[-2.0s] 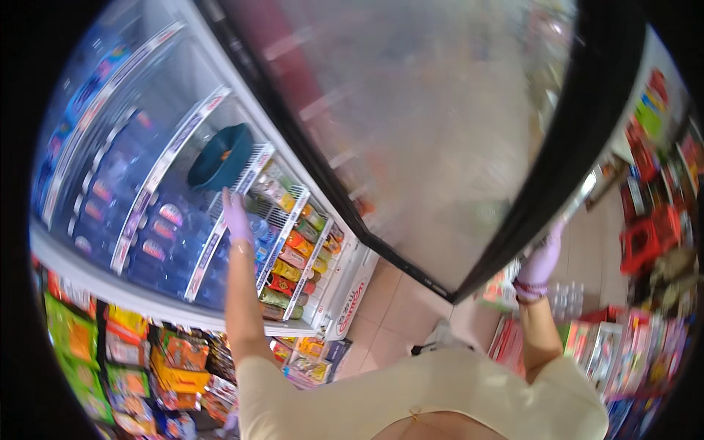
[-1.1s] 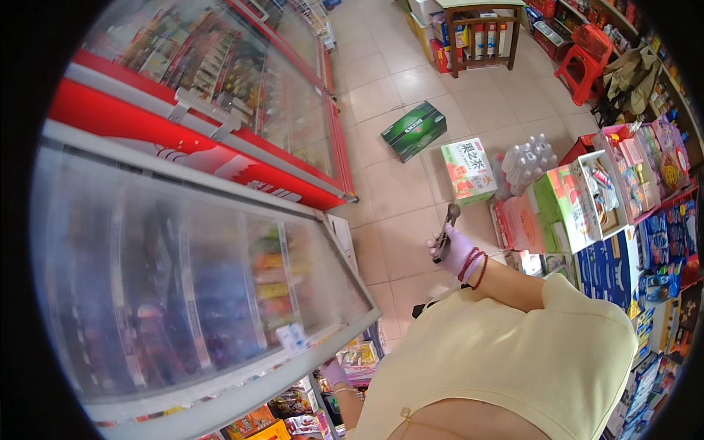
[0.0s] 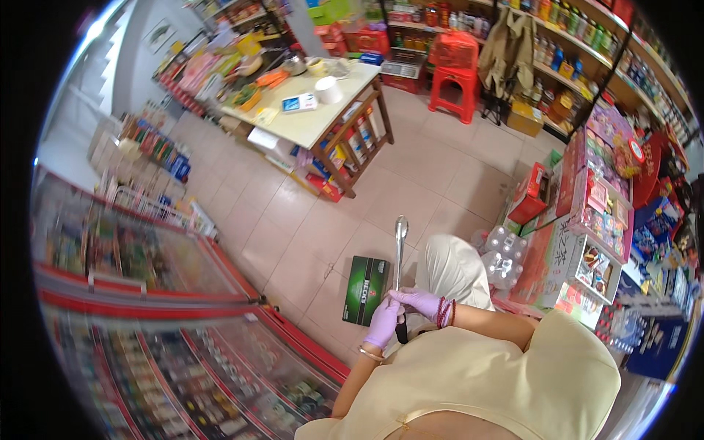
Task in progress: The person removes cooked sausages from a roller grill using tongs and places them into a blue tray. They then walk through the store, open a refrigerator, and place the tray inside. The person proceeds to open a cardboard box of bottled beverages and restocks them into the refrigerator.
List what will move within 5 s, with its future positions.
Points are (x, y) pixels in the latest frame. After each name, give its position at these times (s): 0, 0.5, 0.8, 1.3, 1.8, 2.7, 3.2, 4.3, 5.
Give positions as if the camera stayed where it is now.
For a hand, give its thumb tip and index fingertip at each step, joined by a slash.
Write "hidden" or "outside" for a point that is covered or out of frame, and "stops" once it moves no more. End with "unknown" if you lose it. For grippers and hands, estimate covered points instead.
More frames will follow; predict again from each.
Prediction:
metal tongs: (398, 264) (413, 172) (445, 108) (505, 56) (584, 78) (693, 183) hidden hidden hidden
left hand: (396, 294)/(406, 300) (401, 193)/(401, 207) (425, 109)/(424, 117) (499, 49)/(498, 51) (586, 72)/(587, 75) (668, 132)/(669, 136) (692, 166)/(692, 169) unknown
right hand: (393, 289)/(387, 299) (418, 156)/(408, 165) (456, 106)/(443, 112) (506, 62)/(509, 67) (584, 83)/(585, 87) (698, 186)/(696, 188) unknown

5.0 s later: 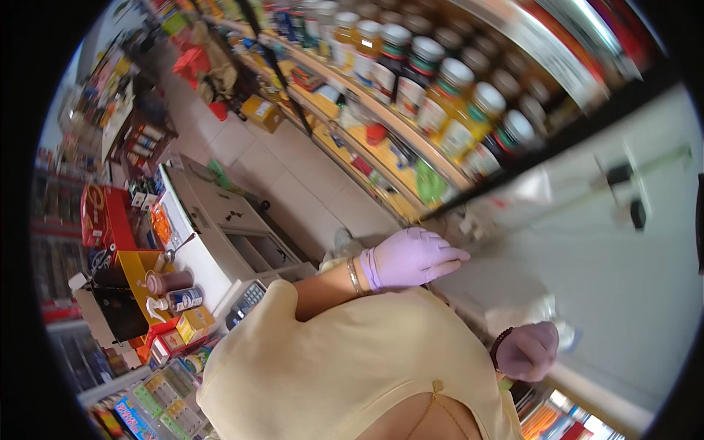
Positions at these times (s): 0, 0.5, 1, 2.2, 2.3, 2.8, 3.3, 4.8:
left hand: (450, 267)/(463, 256) (221, 134)/(226, 126) (154, 126)/(165, 126) (124, 113)/(131, 112) (124, 122)/(131, 121) (125, 125)/(130, 121) (131, 108)/(136, 106) (107, 112)/(111, 110)
right hand: (520, 355)/(521, 337) (291, 133)/(300, 134) (287, 121)/(294, 127) (240, 95)/(243, 99) (244, 91)/(248, 95) (255, 68)/(258, 69) (278, 71)/(283, 71) (184, 90)/(185, 95)

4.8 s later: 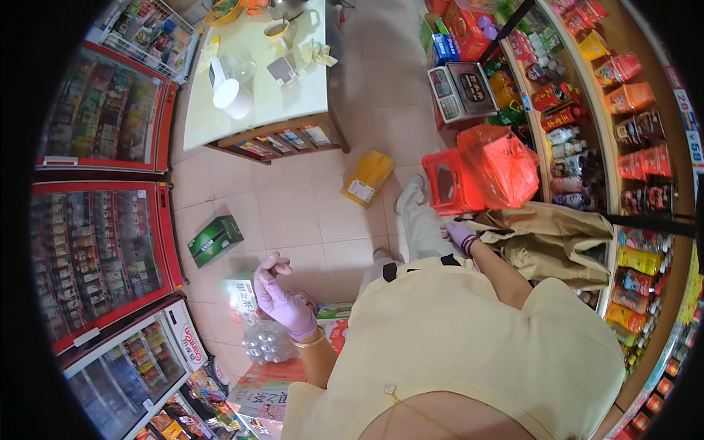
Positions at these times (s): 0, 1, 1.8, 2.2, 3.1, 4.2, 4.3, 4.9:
left hand: (264, 272)/(275, 254) (378, 10)/(388, 18) (238, 16)/(247, 16) (217, 33)/(225, 33) outside/(237, 5) (280, 63)/(281, 74) (277, 60)/(277, 74) (227, 213)/(237, 205)
right hand: (445, 222)/(439, 227) (451, 162)/(445, 167) (413, 78)/(406, 83) (393, 80)/(388, 86) (392, 60)/(395, 62) (405, 71)/(402, 77) (404, 72)/(404, 78) (381, 94)/(383, 93)

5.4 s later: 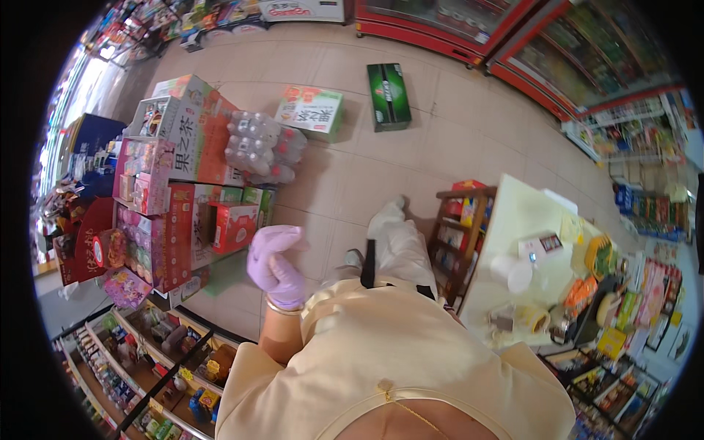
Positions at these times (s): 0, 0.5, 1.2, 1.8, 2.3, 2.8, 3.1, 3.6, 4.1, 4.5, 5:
white and green fruit tea carton: (309, 112) (309, 112) (309, 112) (311, 122) (347, 147) (335, 127) (318, 101) (323, 93) (312, 84) stops
shrink-wrapped pack of clear bottles: (250, 156) (250, 156) (250, 156) (250, 156) (250, 156) (250, 156) (250, 156) (250, 156) (256, 162) (249, 172) (360, 231)
shrink-wrapped pack of clear bottles: (253, 130) (253, 130) (253, 130) (253, 130) (253, 130) (253, 130) (253, 130) (253, 130) (256, 130) (262, 131) (276, 133)
left hand: (273, 255)/(286, 233) (248, 63)/(196, 83) (306, 138)/(316, 149) (316, 147)/(320, 155) (329, 176)/(337, 177) (316, 153)/(327, 161) (303, 113)/(300, 121) (272, 137)/(279, 137) (271, 179)/(282, 169) (273, 184)/(273, 177) (394, 227)/(391, 217)
right hand: (454, 283)/(453, 285) (451, 150)/(451, 155) (329, 99)/(340, 100) (343, 109)/(348, 117) (376, 141)/(370, 149) (366, 124)/(364, 134) (346, 85)/(351, 100) (330, 74)/(337, 79) (232, 137)/(234, 135) (238, 138)/(241, 135) (261, 139)/(256, 135)

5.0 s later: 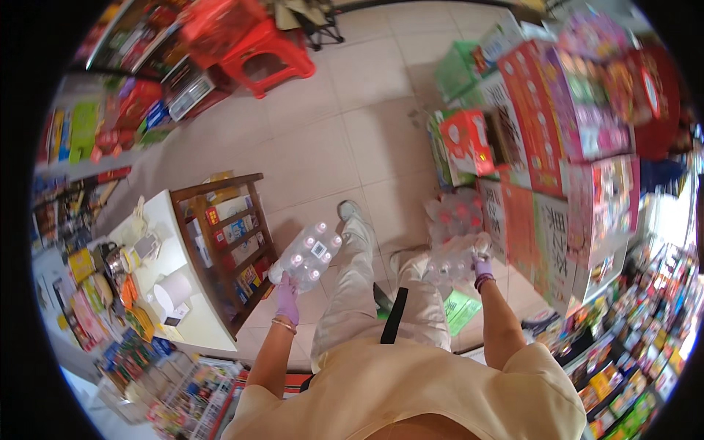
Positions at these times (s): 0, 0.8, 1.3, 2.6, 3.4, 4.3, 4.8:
cardboard box with yellow tape: (220, 185) (220, 185) (220, 185) (218, 201) (205, 184) (199, 184) (199, 184)
shrink-wrapped pack of clear bottles: (306, 256) (179, 200) (141, 179) (185, 188) (194, 230) (216, 234) (217, 234)
shrink-wrapped pack of clear bottles: (455, 262) (238, 108) (152, 149) (172, 179) stops
left hand: (281, 280)/(292, 282) (169, 228)/(177, 227) (135, 200)/(139, 194) (169, 206)/(168, 201) (184, 247)/(186, 242) (208, 242)/(215, 244) (185, 202)/(193, 210)
right hand: (468, 249)/(475, 249) (231, 112)/(232, 106) (150, 157)/(147, 166) (197, 225)/(197, 227) (180, 193)/(180, 192) (201, 226)/(213, 218) (170, 160)/(175, 153)

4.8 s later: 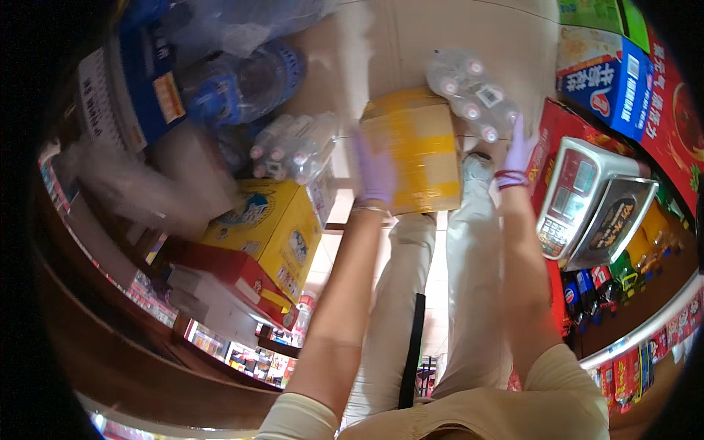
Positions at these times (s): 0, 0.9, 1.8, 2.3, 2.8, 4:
shrink-wrapped pack of clear bottles: (473, 93) (498, 108) (269, 196) (255, 186) (246, 173) (253, 188)
sleeve of clear plastic cups: (137, 187) (137, 187) (128, 181) (114, 189) (154, 181) (184, 156)
left hand: (383, 137)/(359, 129) (446, 74)/(445, 76) (200, 164)/(188, 162) (172, 190)/(171, 182) (176, 192)/(184, 181) (176, 203)/(184, 193)
right hand: (521, 120)/(525, 122) (568, 155)/(548, 134) (284, 220)/(302, 170) (258, 244)/(286, 168) (234, 224)/(275, 153) (251, 240)/(260, 185)

